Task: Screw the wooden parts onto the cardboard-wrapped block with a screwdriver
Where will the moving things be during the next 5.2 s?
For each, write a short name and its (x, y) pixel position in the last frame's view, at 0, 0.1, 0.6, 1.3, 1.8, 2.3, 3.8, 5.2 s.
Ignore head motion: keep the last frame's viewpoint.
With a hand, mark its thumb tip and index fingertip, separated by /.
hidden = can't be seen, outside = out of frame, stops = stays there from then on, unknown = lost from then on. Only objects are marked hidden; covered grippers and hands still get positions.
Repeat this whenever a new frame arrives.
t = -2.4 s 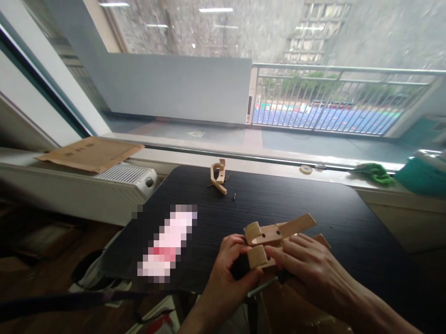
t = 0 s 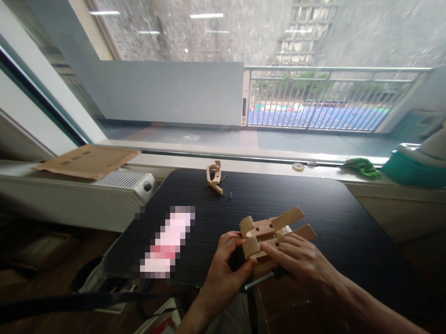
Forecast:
black-handled screwdriver: (275, 273) (275, 274) (276, 274) (279, 276) (303, 245) (284, 232) (268, 242) hidden
left hand: (252, 259)/(252, 247) (252, 260)/(252, 245) (246, 262)/(240, 237) (255, 258)/(246, 226) (248, 256)/(246, 242) stops
right hand: (277, 267)/(261, 246) (277, 266)/(261, 246) (276, 268)/(261, 247) (278, 267)/(261, 248) (314, 245)/(308, 246) (291, 231)/(288, 240) (281, 238)/(282, 248) unknown

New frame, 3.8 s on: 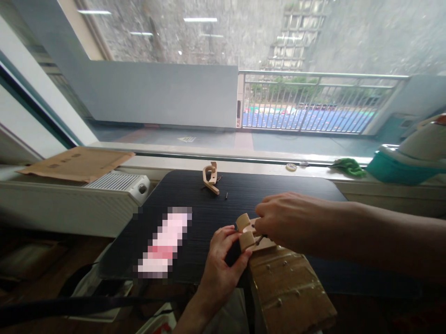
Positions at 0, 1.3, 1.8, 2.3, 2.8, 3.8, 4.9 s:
black-handled screwdriver: (263, 236) hidden hidden (258, 233) (263, 228) (261, 232) (266, 226)

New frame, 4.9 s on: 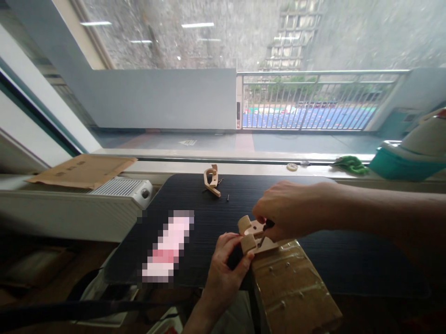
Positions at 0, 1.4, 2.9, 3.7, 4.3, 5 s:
black-handled screwdriver: (267, 227) (265, 224) (259, 214) (258, 209) (259, 211) (263, 222)
left hand: (250, 253)/(247, 242) (265, 278)/(262, 249) (266, 276)/(261, 245) (264, 275)/(260, 245) (264, 274)/(261, 244) (255, 267)/(262, 245)
right hand: (265, 232)/(272, 227) (266, 233)/(272, 236) (265, 220)/(260, 224) (254, 215)/(258, 216) (260, 214)/(259, 217) (264, 226)/(270, 226)

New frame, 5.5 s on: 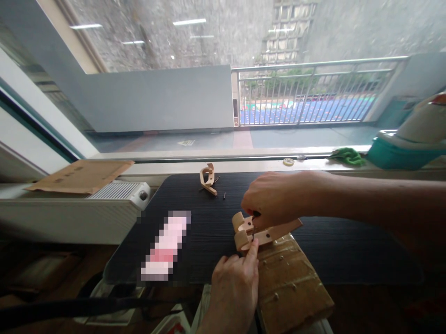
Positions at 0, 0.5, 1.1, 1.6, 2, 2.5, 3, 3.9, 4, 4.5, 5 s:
black-handled screwdriver: (256, 217) (256, 217) (259, 221) (259, 218) (259, 223) (258, 225) (258, 228) (257, 225) (256, 230) (259, 227) (261, 225)
left hand: (250, 263)/(257, 241) (250, 263)/(257, 241) (248, 264)/(257, 242) (250, 263)/(258, 242) (250, 263)/(258, 242) (250, 263)/(258, 241) (250, 263)/(258, 242) (264, 275)/(256, 240) stops
right hand: (256, 223)/(269, 226) (258, 225)/(262, 223) (266, 226)/(266, 228) (258, 226)/(263, 225) (258, 221)/(268, 226) (256, 225)/(268, 224) (254, 226)/(266, 223) (259, 229)/(264, 227) (263, 227)/(266, 230) (270, 226)/(267, 229) (273, 224)/(270, 228)

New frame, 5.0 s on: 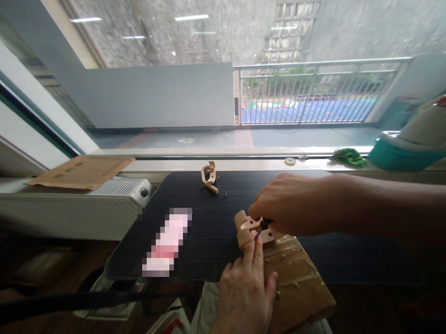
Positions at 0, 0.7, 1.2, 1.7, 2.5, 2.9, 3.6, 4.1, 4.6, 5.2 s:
black-handled screwdriver: (264, 224) (258, 227) (260, 221) (288, 205) (272, 219) (263, 225) (263, 224) (260, 220) (258, 225) (261, 229)
right hand: (277, 223)/(273, 227) (271, 226)/(271, 229) (260, 220)/(271, 223) (283, 203)/(286, 205) (266, 217)/(272, 219) (257, 215)/(265, 219) (274, 222)/(273, 228) (269, 219)/(272, 225) (266, 222)/(269, 231) (265, 220)/(278, 232)

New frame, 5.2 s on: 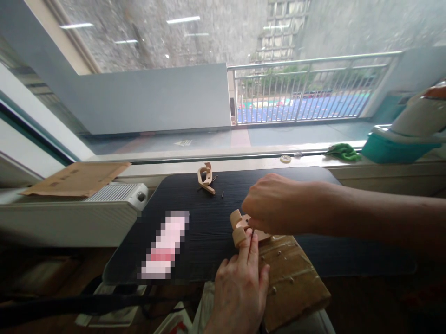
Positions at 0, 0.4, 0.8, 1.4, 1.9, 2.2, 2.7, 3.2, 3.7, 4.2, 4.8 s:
black-handled screwdriver: (254, 226) (253, 219) (251, 220) (252, 222) (252, 224) (252, 227) (252, 231) (251, 229) (252, 227) (252, 228) (252, 236)
right hand: (258, 217)/(270, 229) (265, 215)/(272, 226) (263, 218)/(266, 226) (265, 218)/(265, 225) (265, 219)/(267, 226) (253, 223)/(264, 225) (264, 225)/(268, 232) (258, 225)/(260, 226) (260, 220)/(265, 227) (258, 219)/(259, 227) (255, 229)/(252, 228)

